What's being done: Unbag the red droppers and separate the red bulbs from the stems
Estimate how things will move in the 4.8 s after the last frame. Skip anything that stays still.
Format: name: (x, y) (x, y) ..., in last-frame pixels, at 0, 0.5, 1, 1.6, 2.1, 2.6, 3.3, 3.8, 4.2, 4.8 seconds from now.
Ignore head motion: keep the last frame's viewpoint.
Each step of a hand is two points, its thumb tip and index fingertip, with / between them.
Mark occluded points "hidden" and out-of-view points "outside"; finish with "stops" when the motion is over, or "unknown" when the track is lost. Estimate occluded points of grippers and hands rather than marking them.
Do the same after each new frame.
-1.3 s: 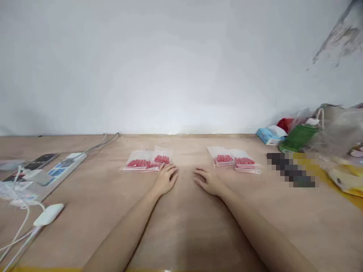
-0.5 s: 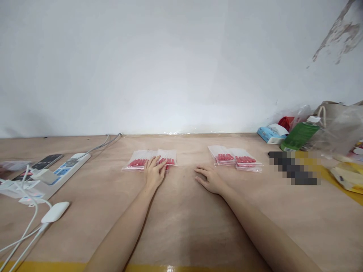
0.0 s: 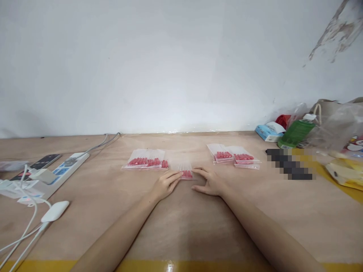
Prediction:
clear zip bag: (184, 168) (184, 167) (185, 166) (186, 166) (186, 164) (186, 166) (189, 173) stops
left hand: (178, 180)/(184, 175) (180, 178)/(184, 176) (182, 176)/(184, 178) (182, 179)/(187, 179) (183, 178)/(186, 178) (182, 180)/(185, 180) (183, 181)/(184, 167) (178, 177)/(184, 170) (181, 180)/(184, 171) (179, 178)/(180, 170)
right hand: (195, 188)/(191, 171) (196, 179)/(193, 181) (189, 178)/(186, 178) (186, 176)/(190, 180) (188, 176)/(187, 179) (190, 176)/(188, 175) (201, 169)/(204, 172) (194, 179)/(193, 171) (193, 177)/(191, 174) (213, 161)/(212, 160)

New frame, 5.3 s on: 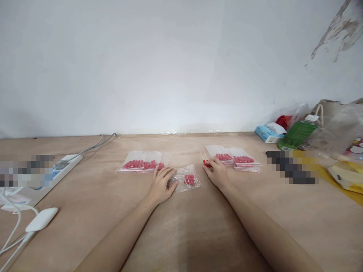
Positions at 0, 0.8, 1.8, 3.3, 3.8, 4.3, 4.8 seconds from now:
clear zip bag: (186, 178) (185, 179) (185, 179) (187, 179) (182, 186) (141, 155) (136, 159)
bunch of red-bulb droppers: (189, 180) (189, 181) (195, 173) (201, 162) stops
left hand: (176, 181)/(178, 171) (176, 182)/(179, 173) (176, 182)/(178, 172) (177, 183)/(180, 174) (174, 180)/(176, 174) (132, 160)/(134, 158) (147, 173)/(155, 164)
right hand: (205, 166)/(204, 165) (197, 178)/(196, 178) (198, 179)/(197, 171) (196, 173)/(195, 166) (196, 182)/(192, 182) (202, 171)/(200, 168) (202, 169)/(197, 167)

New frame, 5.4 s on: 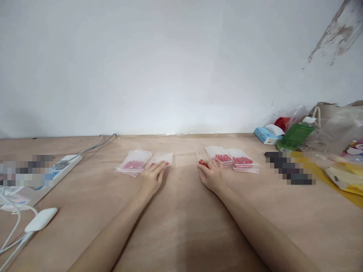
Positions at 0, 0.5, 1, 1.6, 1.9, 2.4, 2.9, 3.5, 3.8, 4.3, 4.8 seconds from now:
clear zip bag: (162, 159) (180, 168) (181, 170) (181, 169) (181, 169) (181, 169) (179, 171) (187, 178) (188, 181) (186, 183) (184, 182)
red-bulb droppers: hidden hidden hidden hidden hidden hidden hidden hidden hidden (190, 179) (200, 171)
left hand: (163, 168)/(167, 163) (178, 183)/(182, 179) (179, 183)/(180, 184) (181, 182)/(184, 181) (180, 180)/(182, 184) (179, 181)/(181, 185) (174, 175)/(174, 179) (176, 178)/(179, 172) (181, 186)/(185, 176) (179, 188)/(182, 178) (177, 189)/(179, 177)
right hand: (201, 169)/(198, 167) (191, 179)/(188, 181) (189, 182)/(187, 185) (189, 181)/(185, 183) (187, 183)/(184, 186) (186, 184)/(182, 187) (190, 185)/(186, 184) (199, 182)/(192, 174) (196, 177)/(195, 178) (194, 181)/(193, 181) (201, 174)/(201, 172)

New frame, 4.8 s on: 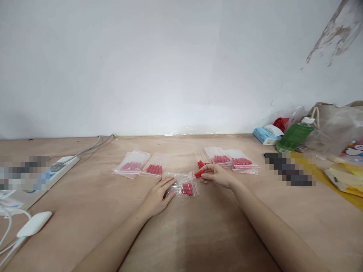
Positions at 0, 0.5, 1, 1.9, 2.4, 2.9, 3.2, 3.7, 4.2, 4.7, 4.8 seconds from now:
red-bulb droppers: (199, 173) (221, 150) (208, 163) (210, 165) (210, 165) (210, 165) (210, 165) (210, 165) (210, 165) hidden hidden
bunch of red-bulb droppers: (187, 190) (187, 189) (187, 189) (186, 188) (187, 186) (191, 186) (194, 186) (200, 185) (222, 153) (207, 161) (207, 161)
right hand: (200, 176)/(200, 174) (223, 152)/(223, 150) (206, 166)/(203, 165) (191, 190)/(189, 184) (192, 190)/(190, 187) (193, 193)/(191, 189) (197, 193)/(193, 189) (202, 190)/(197, 185) (220, 154)/(221, 151) (206, 165)/(203, 162) (206, 166)/(203, 162)

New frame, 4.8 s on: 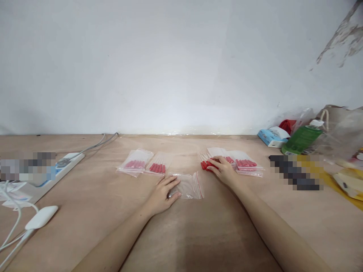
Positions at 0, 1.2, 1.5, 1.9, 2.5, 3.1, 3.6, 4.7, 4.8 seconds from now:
clear zip bag: (188, 186) (187, 187) (184, 200) (183, 197) (142, 162) stops
clear zip bag: (159, 164) (159, 164) (159, 164) (159, 164) (159, 164) (172, 171) (178, 174) stops
left hand: (179, 194)/(181, 180) (180, 197)/(181, 181) (175, 186)/(173, 179) (171, 184)/(168, 187) (144, 165)/(146, 162) (178, 181)/(177, 181) (175, 185)/(177, 187) stops
right hand: (210, 166)/(207, 162) (197, 180)/(198, 180) (195, 187)/(193, 183) (196, 182)/(193, 178) (197, 180)/(195, 178) (198, 182)/(196, 180) (190, 191)/(185, 185) (185, 188)/(180, 190) (184, 187)/(178, 188)

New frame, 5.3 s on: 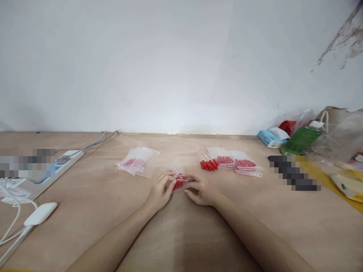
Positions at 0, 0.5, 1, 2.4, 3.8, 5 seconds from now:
bunch of red-bulb droppers: hidden hidden (183, 179) (211, 152) (196, 165) (196, 165)
left hand: (175, 183)/(176, 184) (171, 183)/(175, 170) (175, 191)/(175, 181) (167, 187)/(167, 178) (169, 187)/(175, 182) (170, 191)/(175, 176)
right hand: (187, 192)/(184, 192) (191, 179)/(188, 176) (191, 184)/(186, 179) (212, 153)/(210, 151) (182, 192)/(179, 183) (190, 189)/(186, 185)

